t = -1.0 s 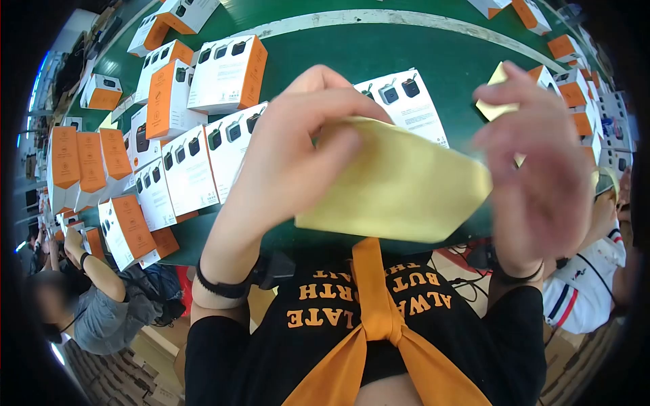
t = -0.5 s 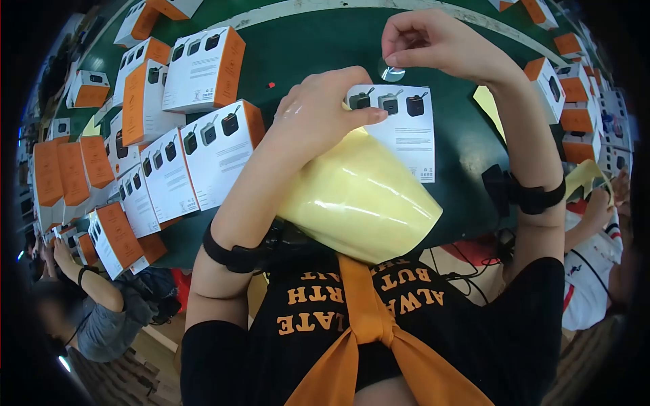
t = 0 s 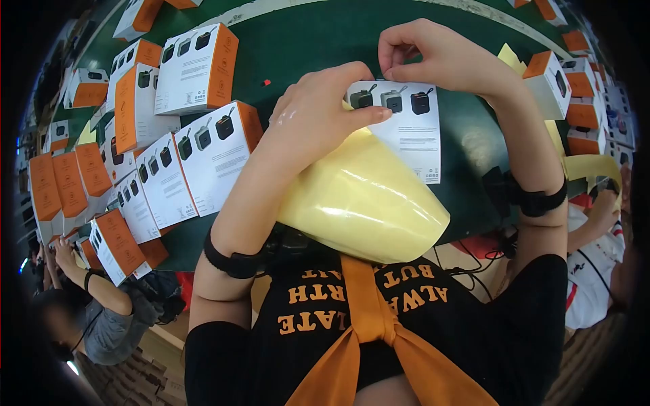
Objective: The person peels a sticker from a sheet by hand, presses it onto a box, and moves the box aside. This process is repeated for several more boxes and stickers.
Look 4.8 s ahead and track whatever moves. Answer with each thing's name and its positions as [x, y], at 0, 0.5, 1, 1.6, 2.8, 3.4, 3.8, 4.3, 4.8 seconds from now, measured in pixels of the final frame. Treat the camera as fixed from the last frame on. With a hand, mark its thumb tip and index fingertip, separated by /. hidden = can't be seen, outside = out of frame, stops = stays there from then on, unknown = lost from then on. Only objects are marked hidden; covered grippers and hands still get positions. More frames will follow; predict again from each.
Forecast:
yellow sticker sheet: [364, 201] [363, 201] [361, 202] [352, 198] [233, 259] [176, 238] [145, 236] [153, 238] [180, 369]
white and orange speaker box: [398, 132] [398, 132] [399, 130] [392, 127] [373, 116] [363, 135] stops
white and orange speaker box: [132, 67] [132, 67] [132, 67] [132, 67] [132, 67] [132, 67] [131, 69] [120, 79] [58, 213]
left hand: [381, 113]/[362, 89] [381, 113]/[362, 85] [384, 116]/[376, 63] [373, 115]/[350, 76] [95, 113]/[125, 99] [138, 199]/[133, 193] [127, 211]/[124, 203] [108, 195]/[122, 194] [70, 288]/[55, 181]
right hand: [395, 76]/[398, 71] [395, 79]/[391, 66] [405, 101]/[406, 91] [409, 128]/[406, 78] [350, 90]/[340, 63] [138, 63]/[151, 53] [136, 86]/[144, 39] [151, 60]/[117, 51] unknown

